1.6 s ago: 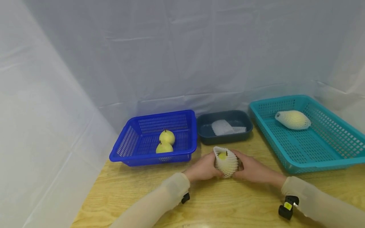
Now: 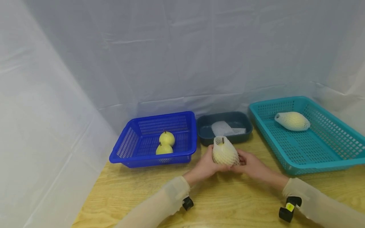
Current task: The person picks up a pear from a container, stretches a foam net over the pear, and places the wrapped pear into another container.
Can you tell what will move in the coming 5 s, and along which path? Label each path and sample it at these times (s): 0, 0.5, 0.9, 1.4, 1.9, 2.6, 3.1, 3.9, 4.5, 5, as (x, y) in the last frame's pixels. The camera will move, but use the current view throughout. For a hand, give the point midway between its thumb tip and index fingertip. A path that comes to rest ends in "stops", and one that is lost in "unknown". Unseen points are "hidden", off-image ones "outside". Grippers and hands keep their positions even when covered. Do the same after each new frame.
left hand: (219, 155) (218, 153) (216, 150) (214, 149) (216, 151) (214, 149) (216, 149) (215, 148) stops
right hand: (223, 156) (225, 155) (223, 154) (225, 148) (222, 147) (225, 145) stops

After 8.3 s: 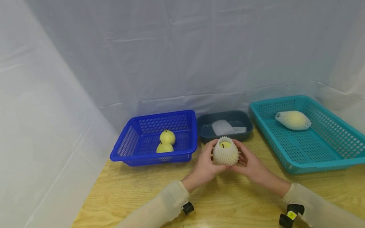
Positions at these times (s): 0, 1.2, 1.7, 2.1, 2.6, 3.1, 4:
yellow pear: (226, 153) (226, 150) (227, 150) (228, 150) (237, 147) (256, 139) hidden
white foam net: (226, 153) (224, 152) (226, 152) (227, 152) (236, 149) (254, 140) hidden
left hand: (219, 150) (214, 147) (215, 149) (217, 148) (226, 144) (244, 144) unknown
right hand: (223, 150) (228, 146) (228, 146) (228, 145) (231, 142) (248, 133) unknown

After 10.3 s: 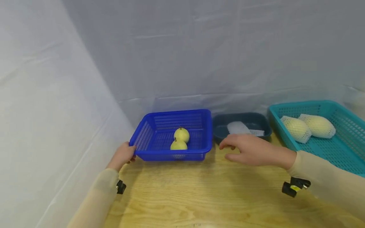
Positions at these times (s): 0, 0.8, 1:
right hand: (215, 152) (187, 128) unknown

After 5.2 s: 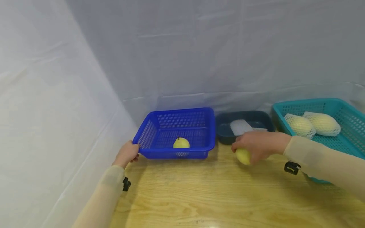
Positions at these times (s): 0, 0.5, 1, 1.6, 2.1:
left hand: (135, 146) (134, 146) (133, 141) (157, 131) unknown

